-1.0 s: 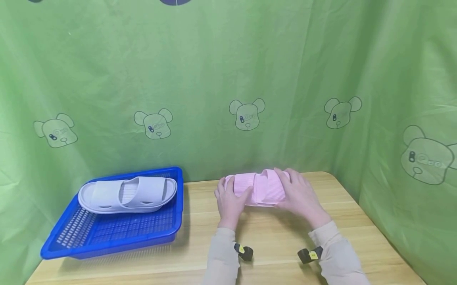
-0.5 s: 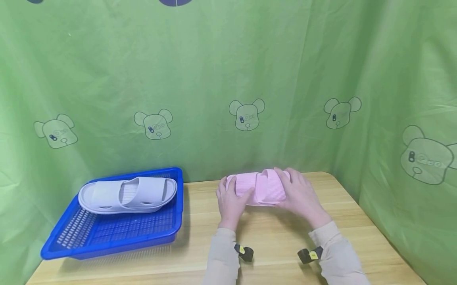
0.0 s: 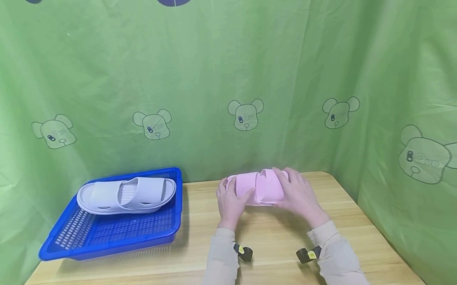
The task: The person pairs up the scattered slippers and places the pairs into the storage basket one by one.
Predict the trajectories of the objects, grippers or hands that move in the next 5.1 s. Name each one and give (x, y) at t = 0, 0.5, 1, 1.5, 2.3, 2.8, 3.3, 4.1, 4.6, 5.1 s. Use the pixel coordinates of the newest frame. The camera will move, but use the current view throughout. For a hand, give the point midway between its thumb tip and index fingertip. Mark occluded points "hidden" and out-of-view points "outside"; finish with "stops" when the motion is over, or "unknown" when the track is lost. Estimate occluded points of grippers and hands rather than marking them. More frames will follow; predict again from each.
pair of pink slippers: (258, 188) (259, 187) (260, 186) (261, 185) (258, 189) (257, 191) (257, 190) (255, 192) (250, 192) (243, 190)
left hand: (255, 182) (255, 181) (258, 182) (260, 184) (262, 191) (261, 193) (261, 193) (259, 194) (254, 194) (248, 192)
right hand: (284, 186) (285, 186) (288, 185) (290, 184) (284, 187) (282, 188) (282, 188) (281, 189) (277, 189) (273, 188)

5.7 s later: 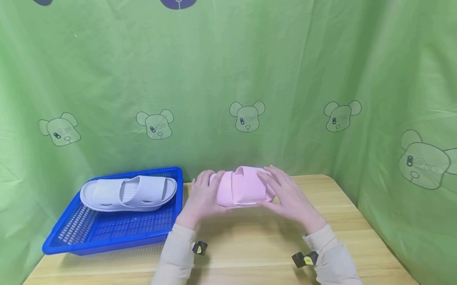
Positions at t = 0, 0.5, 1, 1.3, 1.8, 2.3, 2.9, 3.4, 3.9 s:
pair of pink slippers: (234, 188) (223, 185) (212, 184) (205, 183) (194, 181) (184, 181) (172, 181) (160, 182) (147, 184)
left hand: (239, 190) (228, 187) (217, 186) (210, 185) (199, 185) (190, 184) (177, 185) (164, 187) (153, 188)
right hand: (269, 187) (268, 186) (264, 188) (262, 190) (257, 195) (247, 203) (236, 213) (229, 219) (220, 223)

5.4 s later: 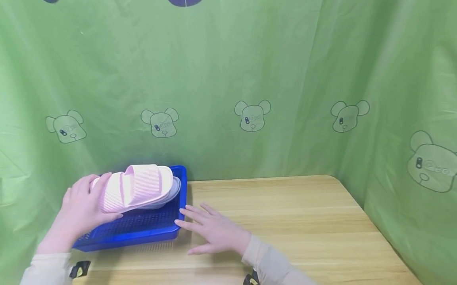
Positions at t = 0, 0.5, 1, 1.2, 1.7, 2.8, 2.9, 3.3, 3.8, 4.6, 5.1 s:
pair of pink slippers: (124, 190) (121, 193) (123, 196) (124, 197) (131, 202) (136, 207) (136, 208) (136, 210) (136, 214) (135, 215) (134, 217)
left hand: (128, 195) (126, 196) (127, 199) (129, 200) (136, 203) (141, 206) (142, 206) (142, 208) (141, 212) (148, 207) (146, 209)

